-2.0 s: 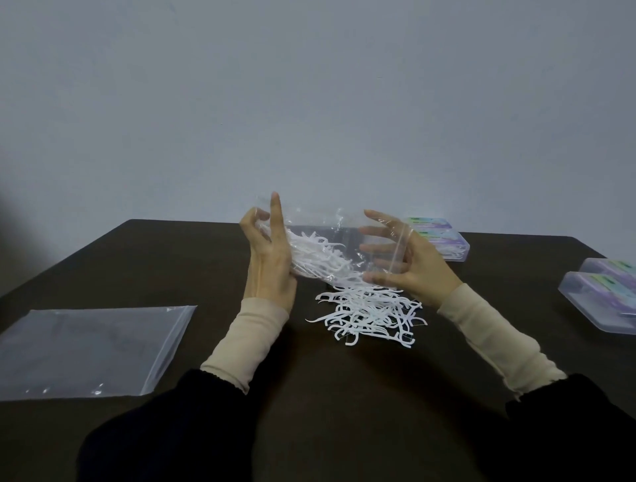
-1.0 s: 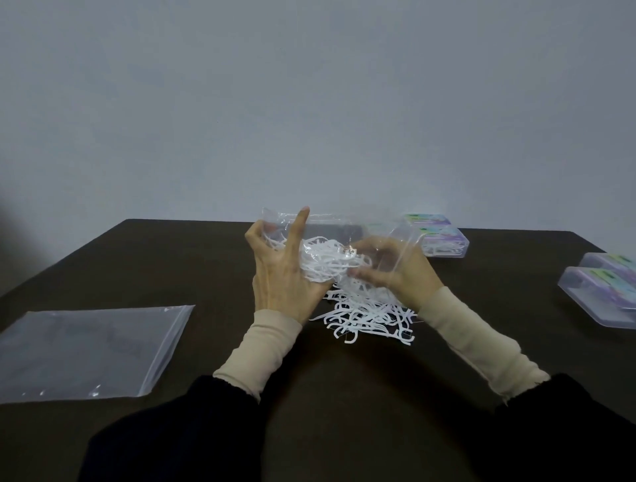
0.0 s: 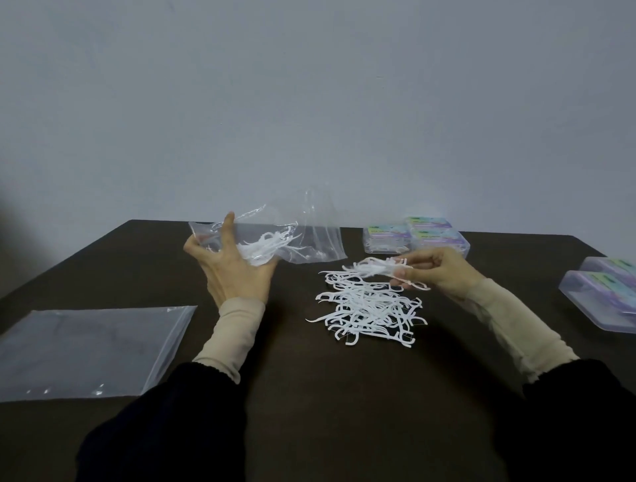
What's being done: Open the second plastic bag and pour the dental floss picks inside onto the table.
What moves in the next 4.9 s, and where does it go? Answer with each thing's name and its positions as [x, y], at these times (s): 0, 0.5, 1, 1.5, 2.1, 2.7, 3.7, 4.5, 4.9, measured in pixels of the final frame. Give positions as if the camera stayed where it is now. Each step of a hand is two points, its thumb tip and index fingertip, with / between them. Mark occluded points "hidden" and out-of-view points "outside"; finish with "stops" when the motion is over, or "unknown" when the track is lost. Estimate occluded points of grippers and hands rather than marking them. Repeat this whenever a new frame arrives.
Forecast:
clear plastic zip bag: [273, 231] [288, 234] [318, 242] [350, 257] [353, 259] [332, 250] [275, 231] [305, 243] [313, 246]
bunch of white dental floss picks: [376, 269] [360, 297] [306, 255] [330, 270] [333, 271] [330, 259] [275, 246] [301, 250] [312, 249]
left hand: [278, 250]/[233, 213] [290, 252]/[246, 213] [321, 262]/[281, 212] [334, 275]/[315, 217] [337, 276]/[319, 219] [327, 265]/[295, 216] [276, 247]/[233, 219] [308, 252]/[269, 218] [311, 252]/[278, 217]
right hand: [394, 276]/[388, 265] [371, 302]/[363, 283] [372, 258]/[362, 247] [341, 293]/[334, 251] [344, 275]/[342, 253] [360, 258]/[364, 244] [391, 286]/[387, 274] [365, 279]/[350, 256] [352, 282]/[348, 252]

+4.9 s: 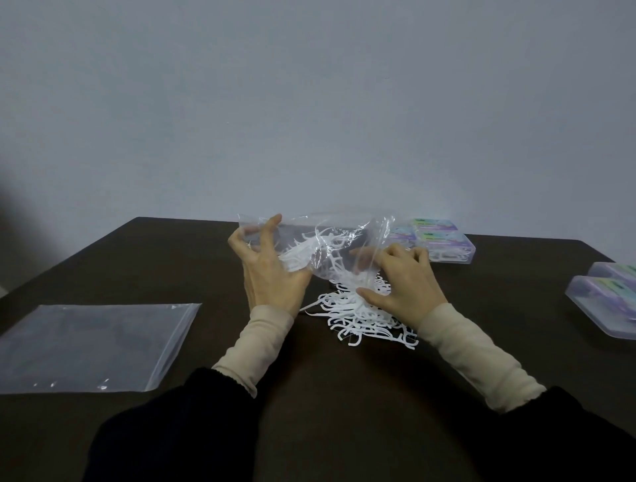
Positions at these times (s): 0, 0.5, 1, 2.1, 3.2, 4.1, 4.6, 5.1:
clear plastic zip bag: [318, 245] [303, 241] [282, 235] [338, 253] [284, 237] [326, 243] [320, 241] [291, 233]
bunch of white dental floss picks: [316, 249] [298, 246] [278, 239] [325, 254] [273, 244] [300, 246] [296, 245] [271, 242]
left hand: [316, 252]/[283, 217] [303, 246]/[271, 215] [281, 237]/[245, 215] [336, 261]/[305, 227] [280, 246]/[250, 228] [324, 248]/[284, 226] [314, 248]/[277, 223] [286, 241]/[250, 225]
right hand: [356, 283]/[352, 252] [354, 277]/[362, 273] [373, 277]/[371, 273] [360, 279]/[357, 233] [384, 269]/[383, 275] [369, 273]/[365, 254] [371, 272]/[372, 269] [380, 277]/[378, 271]

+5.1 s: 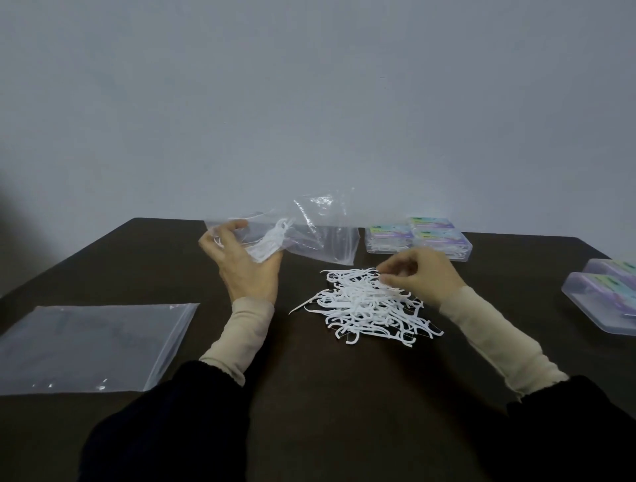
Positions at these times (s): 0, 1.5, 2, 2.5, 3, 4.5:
clear plastic zip bag: [288, 233] [372, 262] [369, 259] [345, 247] [291, 224] [329, 233]
bunch of white dental floss picks: [268, 241] [335, 268] [338, 264] [340, 260] [366, 242] [314, 253]
left hand: [283, 240]/[247, 225] [346, 274]/[304, 207] [344, 278]/[305, 208] [321, 262]/[273, 206] [283, 248]/[230, 207] [313, 253]/[260, 205]
right hand: [377, 275]/[376, 270] [346, 269]/[340, 254] [358, 270]/[351, 256] [365, 263]/[364, 255] [393, 254]/[390, 236] [367, 253]/[364, 235]

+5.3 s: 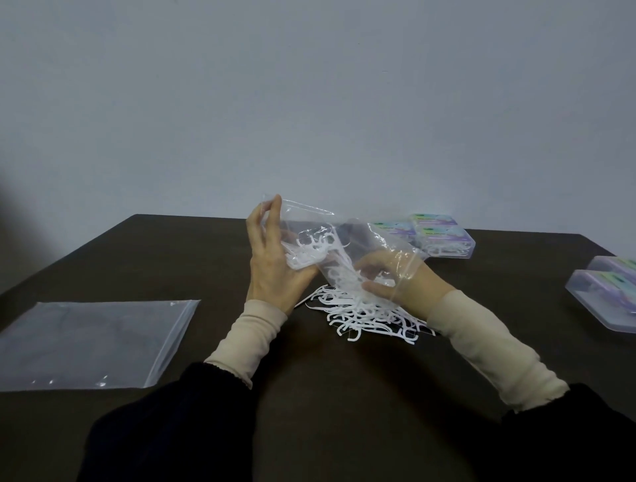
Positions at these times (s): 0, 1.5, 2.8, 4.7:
clear plastic zip bag: [343, 248] [325, 231] [291, 219] [381, 265]
bunch of white dental floss picks: [320, 252] [348, 253] [257, 239] [343, 271]
left hand: [332, 250]/[279, 200] [309, 236]/[252, 193] [274, 231]/[218, 196] [314, 255]/[317, 193]
right hand: [362, 282]/[351, 267] [361, 255]/[351, 241] [377, 282]/[386, 283] [341, 282]/[341, 270]

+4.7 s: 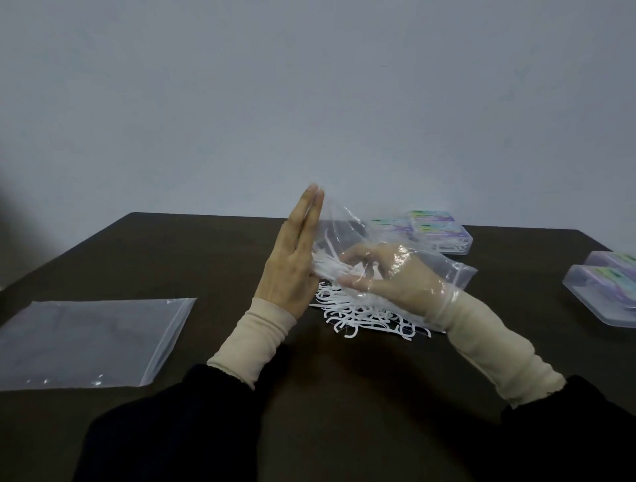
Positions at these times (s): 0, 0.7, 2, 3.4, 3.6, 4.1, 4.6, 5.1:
clear plastic zip bag: [378, 261] [377, 264] [287, 214] [375, 251] [339, 230] [292, 217] [321, 239] [281, 239]
bunch of white dental floss picks: [340, 267] [339, 252] [362, 275] [373, 298] stops
left hand: [311, 252]/[313, 189] [303, 254]/[327, 193] [237, 250]/[210, 187] [334, 258]/[298, 189] [295, 250]/[265, 184] [263, 244]/[219, 192] [314, 272]/[266, 201] [211, 247]/[216, 216]
right hand: [338, 279]/[338, 267] [345, 258]/[349, 278] [373, 279]/[375, 270] [348, 260]/[345, 256] [376, 239]/[381, 235] [380, 261]/[375, 258] [359, 225]/[362, 226] [338, 228]/[328, 200]

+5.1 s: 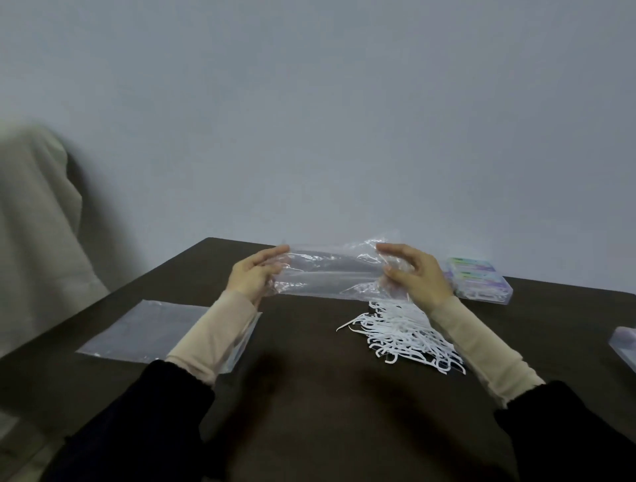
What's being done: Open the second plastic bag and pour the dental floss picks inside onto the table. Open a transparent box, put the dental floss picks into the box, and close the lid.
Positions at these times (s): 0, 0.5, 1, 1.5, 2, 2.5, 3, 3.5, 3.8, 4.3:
clear plastic zip bag: [336, 270] [254, 280] [195, 332] [202, 331] stops
transparent box with pastel label: [428, 276] [428, 276] [428, 276] [428, 276] [428, 276] [428, 276] [428, 276] [428, 276] [427, 278] [455, 270]
left hand: [281, 271]/[287, 247] [201, 299]/[205, 256] [140, 325]/[156, 296] [196, 319]/[197, 294] [201, 323]/[202, 296] [279, 294]/[281, 276] [432, 306]/[424, 285] [451, 312]/[453, 311] [442, 302]/[438, 312] [440, 265]/[447, 259]
right hand: [385, 266]/[378, 242] [293, 283]/[301, 249] [227, 326]/[256, 312] [193, 333]/[221, 299] [199, 334]/[227, 304] [280, 298]/[283, 279] [438, 292]/[428, 282] [436, 284]/[433, 254] [425, 285]/[432, 258] [450, 277]/[461, 250]

